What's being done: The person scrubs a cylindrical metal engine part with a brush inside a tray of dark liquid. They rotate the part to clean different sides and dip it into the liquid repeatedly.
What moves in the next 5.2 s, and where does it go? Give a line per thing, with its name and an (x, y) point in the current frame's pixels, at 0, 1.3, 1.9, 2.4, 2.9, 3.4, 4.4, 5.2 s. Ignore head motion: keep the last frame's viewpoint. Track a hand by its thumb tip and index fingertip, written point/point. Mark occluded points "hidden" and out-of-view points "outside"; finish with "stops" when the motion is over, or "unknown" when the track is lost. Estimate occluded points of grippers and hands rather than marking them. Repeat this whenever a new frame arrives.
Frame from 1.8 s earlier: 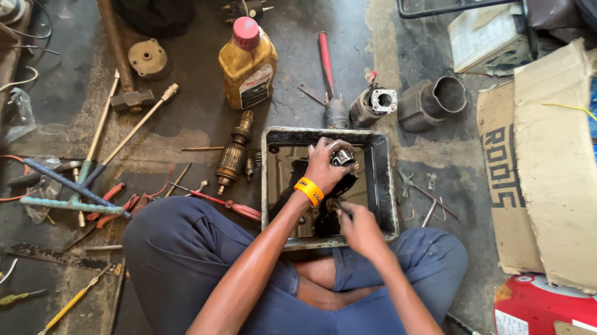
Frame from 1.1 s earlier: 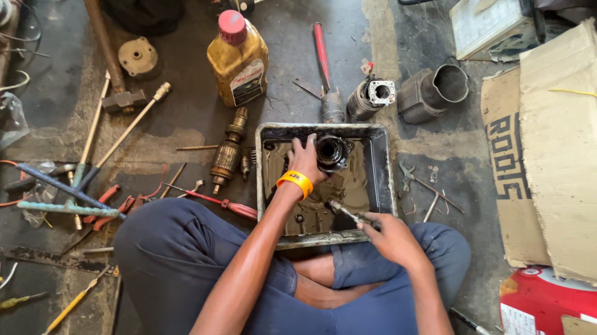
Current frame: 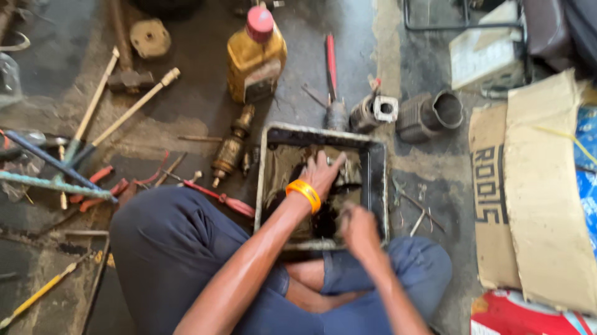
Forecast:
small cleaning brush: (345, 215) (350, 211) (345, 213) (345, 216) (357, 206) (362, 214) (350, 209) (353, 209)
left hand: (320, 179)/(343, 152) (327, 188)/(346, 156) (328, 191)/(349, 159) (325, 186)/(345, 158) (331, 196)/(332, 152) (331, 196)/(336, 155) (325, 193)/(340, 157) (322, 182)/(330, 166)
right hand: (355, 213)/(349, 207) (345, 214)/(347, 203) (347, 219)/(348, 213) (348, 220)/(348, 206) (357, 221)/(356, 210) (365, 225)/(358, 214) (349, 218)/(348, 209) (348, 216)/(346, 202)

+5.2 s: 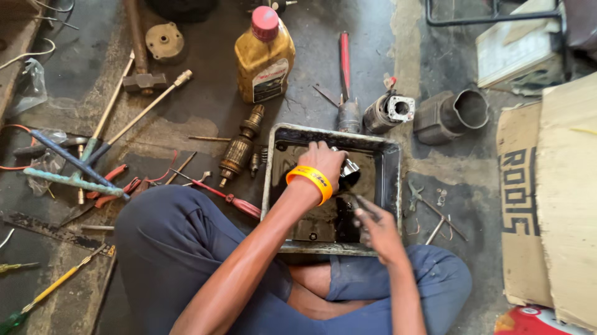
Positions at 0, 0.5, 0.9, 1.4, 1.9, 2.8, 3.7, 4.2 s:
cylindrical metal engine housing: (346, 170) (366, 173) (357, 167) (352, 162) (351, 157) (353, 151) (356, 151) (358, 158)
small cleaning brush: (364, 206) (353, 208) (363, 212) (360, 207) (354, 200) (355, 182) (368, 180) (352, 182)
left hand: (331, 175)/(340, 159) (360, 188)/(368, 155) (348, 191)/(350, 142) (347, 172)/(337, 136) (338, 175)/(345, 139) (341, 173)/(349, 147) (354, 156)/(347, 141) (354, 147)/(343, 142)
right hand: (358, 212)/(357, 198) (351, 209)/(347, 213) (365, 217)/(360, 206) (366, 212)/(369, 204) (359, 202)/(353, 190) (354, 193)/(349, 185) (366, 200)/(362, 188) (356, 190)/(351, 182)

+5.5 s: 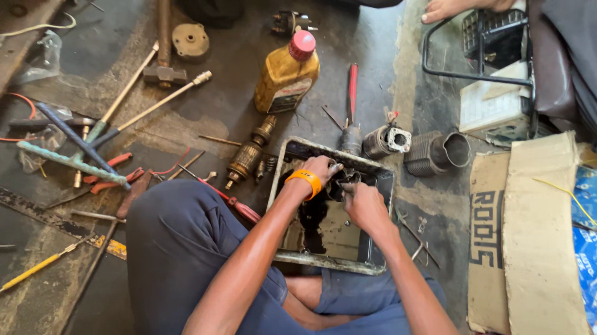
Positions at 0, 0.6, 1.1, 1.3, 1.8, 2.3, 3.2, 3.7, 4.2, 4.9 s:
cylindrical metal engine housing: (342, 180) (345, 181) (343, 183) (344, 183) (339, 182) (335, 189) (335, 192) (334, 194) (338, 194) (342, 191)
small cleaning brush: (345, 187) (341, 194) (343, 194) (339, 195) (343, 197) (340, 198) (345, 209) (346, 208) (348, 214) (386, 210)
left hand: (344, 165)/(331, 166) (343, 167)/(330, 167) (343, 169)/(331, 168) (343, 169)/(333, 167) (341, 177)/(335, 163) (345, 182)/(343, 173) (342, 189)/(331, 166) (327, 186)/(328, 179) (346, 187)/(342, 172) (325, 180)/(335, 165)
right hand: (347, 192)/(347, 185) (343, 199)/(340, 189) (342, 196)/(339, 187) (343, 200)/(340, 188) (346, 201)/(341, 192) (337, 202)/(335, 204) (345, 211)/(345, 202) (347, 210)/(345, 200) (347, 218)/(345, 208) (388, 222)/(386, 211)

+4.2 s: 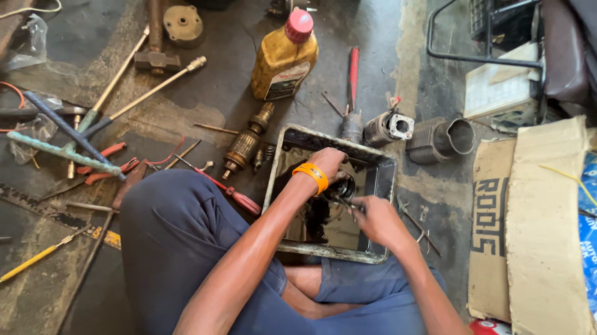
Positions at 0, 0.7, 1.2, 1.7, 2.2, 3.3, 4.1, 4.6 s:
cylindrical metal engine housing: (340, 184) (345, 180) (345, 187) (349, 185) (350, 188) (347, 186) (351, 185) (353, 190)
small cleaning brush: (350, 205) (390, 201) (360, 199) (359, 188) (355, 206) (357, 192) (359, 195) (358, 205)
left hand: (349, 176)/(344, 161) (326, 169)/(337, 153) (328, 176)/(346, 169) (335, 174)/(340, 172) (336, 173)/(343, 172) (331, 174)/(334, 173) (333, 182)/(342, 172) (339, 199)/(353, 174)
right hand: (349, 209)/(347, 199) (391, 214)/(389, 202) (369, 203)/(366, 191) (369, 205)/(360, 191) (368, 210)/(362, 202) (363, 205)/(356, 194) (371, 206)/(367, 201) (361, 210)/(357, 204)

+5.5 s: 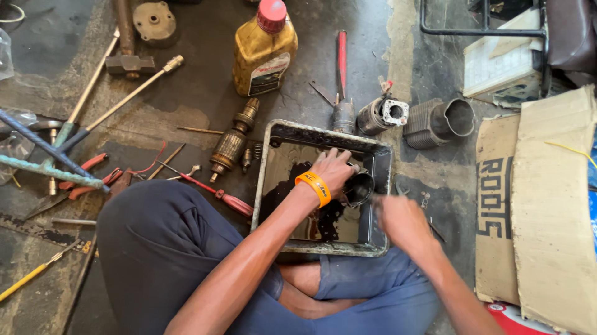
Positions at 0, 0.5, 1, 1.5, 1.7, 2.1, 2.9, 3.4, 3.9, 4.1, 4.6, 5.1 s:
cylindrical metal engine housing: (355, 186) (355, 186) (356, 186) (358, 188) (358, 188) (332, 181) (319, 188) (325, 194) (322, 199) (317, 195) (315, 185) (315, 185)
small cleaning brush: (375, 198) (371, 189) (374, 195) (360, 210) (369, 204) (358, 205) (345, 188) (351, 188) (351, 209) (359, 211) (332, 212) (328, 212)
left hand: (340, 194)/(352, 170) (341, 192)/(343, 180) (339, 185)/(345, 177) (341, 178)/(346, 176) (338, 181)/(343, 175) (317, 190)/(321, 170) (325, 171)/(301, 167) (312, 214)/(309, 174) (308, 209)/(304, 180) (313, 203)/(297, 179) (309, 187)/(291, 181) (309, 185)/(289, 175)
right hand: (373, 207)/(367, 198) (385, 216)/(376, 197) (380, 210)/(369, 192) (374, 216)/(364, 201) (371, 214)/(361, 199) (364, 218)/(359, 207) (348, 199)/(352, 187) (355, 198)/(354, 186) (351, 212)/(350, 197) (354, 224)/(353, 208) (331, 228)/(329, 211) (334, 229)/(334, 209)

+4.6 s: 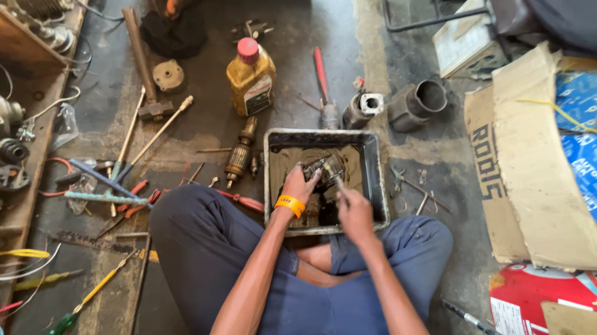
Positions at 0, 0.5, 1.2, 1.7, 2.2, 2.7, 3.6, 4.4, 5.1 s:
cylindrical metal engine housing: (324, 171) (324, 171) (324, 173) (322, 174) (323, 177) (324, 181) (320, 176) (320, 183) (329, 183)
small cleaning brush: (338, 186) (336, 189) (339, 189) (344, 183) (327, 180) (330, 199) (340, 182) (330, 196) (361, 183)
left hand: (318, 173)/(304, 173) (318, 172)/(302, 168) (317, 171)/(304, 167) (316, 175)/(304, 167) (315, 175)/(307, 163) (310, 170)/(304, 168) (301, 166)/(298, 180) (302, 164)/(293, 174) (326, 192)/(320, 172)
right hand: (339, 199)/(335, 187) (344, 202)/(341, 185) (337, 197)/(336, 183) (341, 196)/(337, 189) (338, 204)/(334, 186) (336, 220)/(332, 202) (340, 203)/(338, 188) (337, 203)/(335, 195) (361, 193)/(361, 182)

